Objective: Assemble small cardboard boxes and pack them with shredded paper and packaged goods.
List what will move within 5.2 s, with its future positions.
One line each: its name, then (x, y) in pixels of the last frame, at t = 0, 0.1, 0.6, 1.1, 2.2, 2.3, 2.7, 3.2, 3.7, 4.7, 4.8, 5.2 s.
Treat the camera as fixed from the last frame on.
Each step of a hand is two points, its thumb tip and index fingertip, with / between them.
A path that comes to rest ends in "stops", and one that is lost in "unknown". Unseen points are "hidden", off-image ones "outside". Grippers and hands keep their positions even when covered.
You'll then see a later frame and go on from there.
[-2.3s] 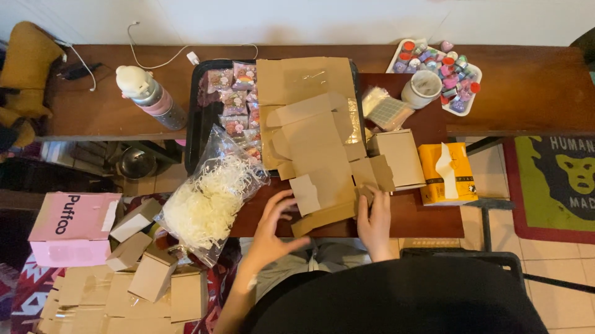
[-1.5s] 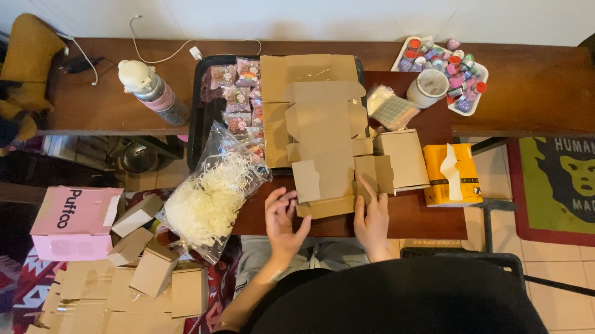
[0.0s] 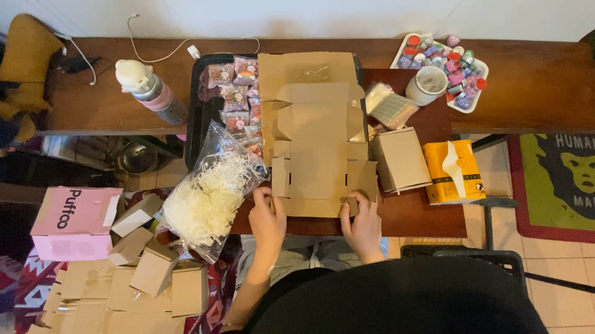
small brown cardboard mailer box: (319, 167) (321, 169) (331, 163) (319, 168) (322, 175) (321, 177) (328, 175) (319, 178) (320, 180) (322, 187) stops
left hand: (277, 196)/(269, 193) (277, 196)/(273, 202) (303, 202)/(297, 195) (285, 197)/(281, 209) (299, 224)/(293, 207) (299, 225)/(291, 211) (300, 225)/(288, 224) (304, 222)/(284, 208) (301, 224)/(290, 218) (295, 212)/(266, 175) (293, 214)/(269, 175) (289, 215)/(275, 174)
right hand: (346, 205)/(352, 194) (349, 205)/(355, 195) (348, 201)/(348, 183) (346, 203)/(346, 187) (344, 212)/(366, 179) (345, 210)/(378, 179) (375, 204)/(437, 187) (374, 211)/(383, 169) (363, 206)/(358, 168) (360, 206)/(363, 196) stops

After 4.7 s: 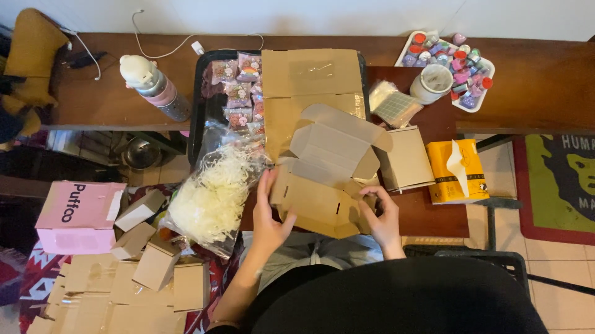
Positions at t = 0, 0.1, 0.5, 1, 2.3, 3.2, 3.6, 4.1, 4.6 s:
left hand: (295, 208)/(266, 171) (293, 210)/(269, 171) (289, 211)/(275, 170) (269, 185)/(263, 163) (307, 231)/(282, 174) (292, 197)/(286, 174) (318, 234)/(293, 175) (322, 228)/(292, 177) (301, 211)/(294, 189)
right hand: (361, 202)/(363, 193) (361, 204)/(363, 193) (357, 204)/(362, 190) (358, 204)/(362, 190) (358, 199)/(359, 190) (345, 233)/(355, 198) (341, 211)/(354, 199) (346, 204)/(360, 186) (335, 203)/(365, 182)

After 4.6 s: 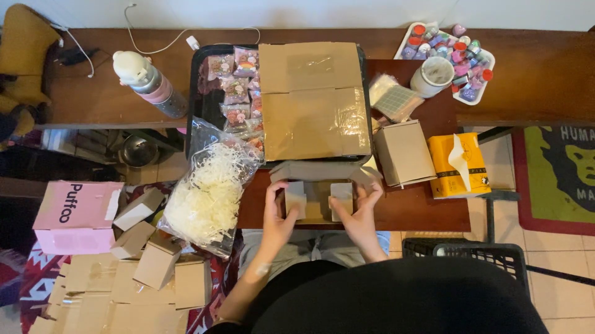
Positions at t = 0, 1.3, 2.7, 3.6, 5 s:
small brown cardboard mailer box: (320, 192) (319, 193) (324, 176) stops
clear plastic bag of shredded paper: (207, 192) (207, 192) (215, 180) (246, 193) (237, 199)
left hand: (300, 209)/(292, 186) (299, 195)/(291, 169) (227, 193)/(192, 169) (289, 211)/(270, 189) (243, 194)/(225, 187)
right hand: (334, 200)/(364, 179) (345, 193)/(341, 173) (309, 210)/(312, 203) (313, 201)/(311, 190) (397, 171)/(401, 170)

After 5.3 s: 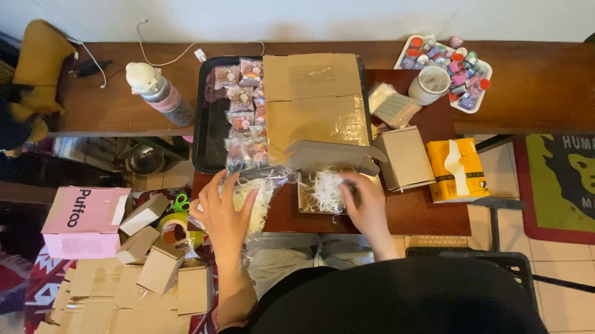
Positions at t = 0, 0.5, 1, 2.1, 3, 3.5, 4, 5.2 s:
handful of white shredded paper: (327, 190) (324, 190) (323, 197) (322, 196) (332, 196) (315, 190) (311, 190) (328, 197)
left hand: (257, 191)/(235, 176) (317, 213)/(317, 202) (332, 220)/(311, 196) (328, 222)/(309, 194) (337, 223)/(325, 198) (336, 228)/(324, 204) (333, 239)/(321, 218) (234, 160)/(241, 141)
right hand: (347, 184)/(347, 175) (337, 207)/(336, 192) (344, 208)/(340, 196) (358, 210)/(342, 201) (354, 208)/(350, 200) (333, 201)/(324, 182) (333, 206)/(311, 188) (349, 198)/(344, 196)

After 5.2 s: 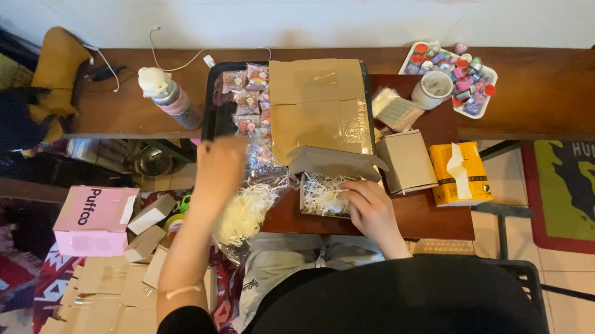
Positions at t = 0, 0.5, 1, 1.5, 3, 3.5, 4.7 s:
small brown cardboard mailer box: (332, 185) (333, 182) (331, 182) (332, 182) (332, 182) (348, 186) (339, 185)
handful of white shredded paper: (326, 194) (327, 191) (326, 191) hidden (338, 189) (338, 189) hidden
small clear packet of pink goods: hidden (244, 138) (248, 128) (325, 191) (321, 195) stops
small clear packet of pink goods: (246, 125) (246, 125) (246, 125) (246, 125) (236, 119) (344, 205) (351, 194)
left hand: (237, 160)/(244, 142) (244, 143)/(230, 124) (261, 130)/(249, 107) (318, 200)/(312, 175) (248, 126)/(226, 109) (347, 218)/(337, 191) (329, 240)/(331, 211)
right hand: (349, 198)/(343, 196) (350, 197)/(345, 194) (343, 195)/(340, 188) (326, 203)/(330, 180) (350, 192)/(349, 183) (370, 197)/(365, 192) (354, 195)/(349, 191)

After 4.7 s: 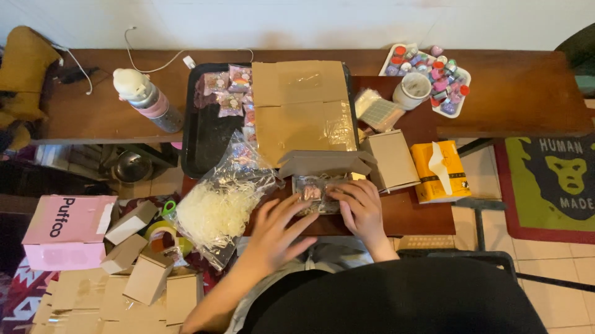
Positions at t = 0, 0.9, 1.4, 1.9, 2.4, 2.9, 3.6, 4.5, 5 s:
small clear packet of pink goods: (231, 104) (228, 107) (315, 175) (315, 193) (314, 195) stops
small clear packet with rainbow charm: (250, 118) (250, 118) (250, 118) (250, 118) (250, 118) (250, 118) (247, 116) (331, 195) (338, 196)
left hand: (316, 240)/(317, 211) (231, 121)/(228, 96) (306, 202)/(309, 172) (303, 212)/(307, 188) (298, 212)/(305, 192) (242, 116)/(232, 112) (255, 122)/(238, 100) (329, 205)/(330, 187) (317, 216)/(281, 190)
right hand: (339, 195)/(333, 190) (311, 184)/(306, 178) (314, 187)/(323, 165) (319, 196)/(320, 187) (318, 209)/(322, 201) (321, 204)/(321, 193) (340, 199)/(339, 191) (339, 200)/(343, 188) (363, 188)/(375, 172)

